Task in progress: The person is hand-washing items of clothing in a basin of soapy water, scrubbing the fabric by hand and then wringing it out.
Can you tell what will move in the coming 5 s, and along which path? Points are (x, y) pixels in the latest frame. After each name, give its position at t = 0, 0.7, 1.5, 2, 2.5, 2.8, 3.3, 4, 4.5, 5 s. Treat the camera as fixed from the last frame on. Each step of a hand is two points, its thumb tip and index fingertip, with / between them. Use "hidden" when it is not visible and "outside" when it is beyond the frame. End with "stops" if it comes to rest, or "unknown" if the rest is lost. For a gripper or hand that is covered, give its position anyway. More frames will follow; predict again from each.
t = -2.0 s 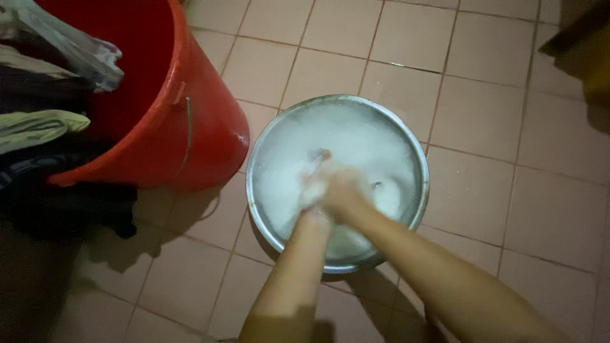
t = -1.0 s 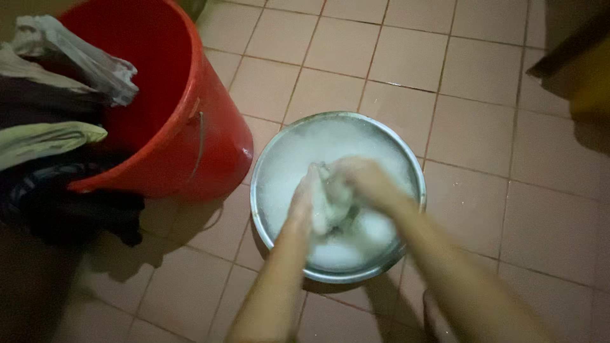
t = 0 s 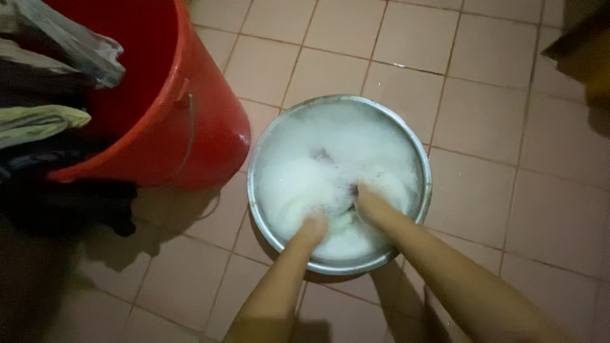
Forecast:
mint green garment: (343, 217) (318, 194) (342, 214) (308, 196) (346, 213) (343, 212) (328, 195) (348, 215) (345, 186) (322, 205)
left hand: (338, 220)/(325, 222) (336, 168)/(352, 174) (339, 222)/(331, 224) (329, 160)/(342, 164) (349, 211)/(344, 216) (345, 215)/(338, 217) (325, 165)/(340, 174) (345, 213)/(337, 214) (320, 175)/(329, 182) (328, 178)/(341, 180)
right hand: (353, 203)/(352, 200) (314, 198)/(317, 187) (348, 221)/(352, 213) (297, 188)/(308, 186) (347, 192)/(352, 196) (348, 219)/(348, 211) (320, 199)/(331, 181) (356, 204)/(365, 193) (361, 157)/(357, 160) (333, 175)/(334, 182)

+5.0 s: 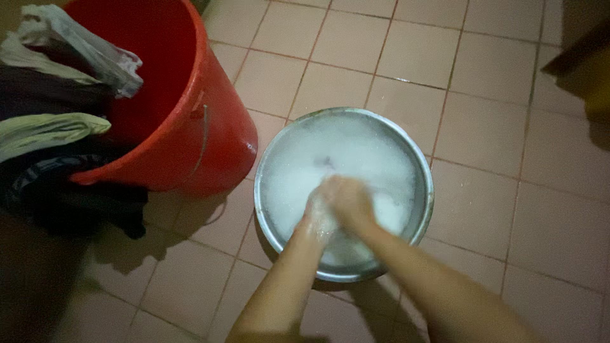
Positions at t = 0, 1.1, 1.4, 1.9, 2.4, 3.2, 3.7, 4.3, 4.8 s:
mint green garment: (329, 205) (330, 188) (346, 192) (354, 175) (370, 183) (351, 194) (337, 190) (344, 206) (327, 194)
left hand: (335, 178)/(348, 180) (340, 163)/(349, 169) (334, 178)/(324, 166) (324, 153)/(356, 172) (382, 160)/(378, 170) (326, 210)/(320, 220) (346, 167)/(356, 169) (344, 212)/(334, 212) (321, 154)/(339, 158)
right hand: (340, 176)/(341, 183) (320, 183)/(336, 159) (344, 171)/(360, 163) (368, 132)/(353, 142) (388, 194)/(370, 161) (365, 178)/(353, 182) (332, 175)/(335, 177) (353, 216)/(346, 200) (329, 199)/(326, 183)

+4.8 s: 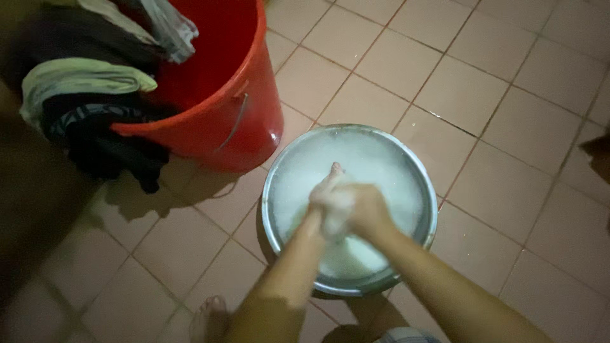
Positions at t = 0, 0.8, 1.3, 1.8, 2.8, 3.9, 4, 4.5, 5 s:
mint green garment: (336, 210) (350, 235) (327, 207) (353, 215) (343, 213) (393, 144) (368, 148) (364, 176) (345, 171)
left hand: (343, 171)/(358, 179) (352, 227)/(340, 229) (350, 173)/(355, 174) (341, 220)/(340, 218) (363, 198)/(367, 196) (352, 164)/(348, 144) (339, 144)/(350, 129) (378, 167)/(366, 148) (353, 140)/(353, 162)
right hand: (337, 215)/(339, 198) (351, 250)/(350, 221) (330, 205)/(331, 197) (354, 186)/(361, 188) (344, 186)/(342, 186) (462, 110)/(430, 126) (413, 130)/(380, 145) (352, 210)/(352, 198) (330, 201)/(339, 191)

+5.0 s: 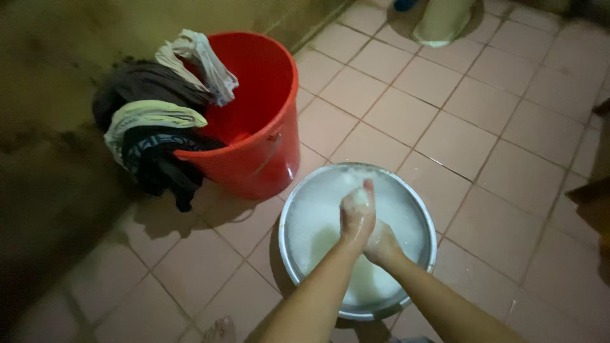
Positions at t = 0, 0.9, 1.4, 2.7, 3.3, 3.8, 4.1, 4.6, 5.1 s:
mint green garment: (362, 208) (182, 104) (154, 117) (169, 127) stops
pale lilac garment: hidden hidden hidden (369, 213) (366, 208) (375, 210) (379, 196) (366, 205) (377, 202)
left hand: (371, 181)/(370, 201) (132, 114)/(140, 91) (119, 133)/(120, 107) (341, 211)/(330, 195) (353, 211)/(367, 179) (335, 197)/(334, 194) (344, 168)/(351, 171) (369, 209)/(375, 166) (353, 198)/(354, 150)
right hand: (348, 234)/(355, 225) (232, 90)/(229, 77) (326, 139)/(326, 136) (385, 213)/(382, 207) (393, 222)/(389, 195) (416, 189)/(412, 178) (433, 192)/(429, 175) (385, 233)/(380, 220) (418, 214)/(404, 210)

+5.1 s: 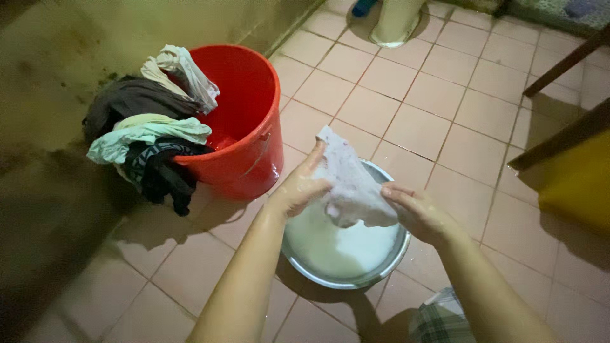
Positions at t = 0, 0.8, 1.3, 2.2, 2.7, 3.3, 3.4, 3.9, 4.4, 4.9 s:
pale lilac garment: (353, 186) (349, 204) (336, 189) (345, 198) (346, 203) (342, 173) (344, 167) (350, 197) (348, 211) (359, 199)
left hand: (331, 184)/(326, 142) (359, 174)/(366, 175) (330, 167)/(330, 141) (318, 165)/(326, 174) (335, 173)/(341, 171) (333, 185)/(330, 130) (338, 176)/(330, 135) (272, 152)/(318, 160) (298, 164)/(302, 174) (356, 182)/(346, 186)
right hand: (388, 192)/(377, 191) (366, 198)/(366, 171) (363, 210)/(369, 203) (369, 170)/(338, 165) (377, 202)/(374, 190) (356, 216)/(360, 213) (360, 212)/(351, 205) (397, 194)/(382, 196) (399, 207)/(392, 216) (375, 182)/(371, 174)

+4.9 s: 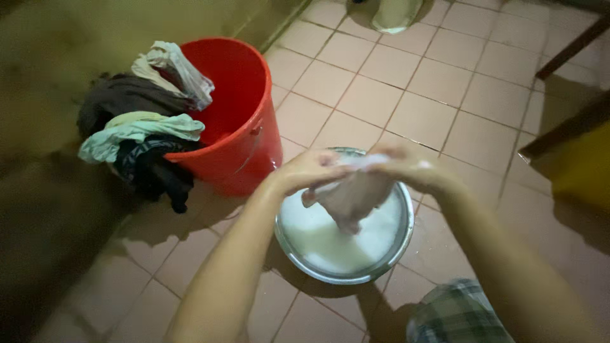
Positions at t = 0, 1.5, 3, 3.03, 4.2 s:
pale lilac garment: (351, 191) (354, 210) (348, 237) (348, 233) (344, 232)
left hand: (347, 173)/(338, 178) (328, 229)/(332, 223) (335, 233)/(326, 232) (335, 227)/(329, 228) (343, 230)/(331, 231)
right hand: (367, 172)/(363, 165) (368, 238)/(359, 228) (359, 250)/(368, 248) (363, 241)/(368, 240) (358, 220)/(364, 238)

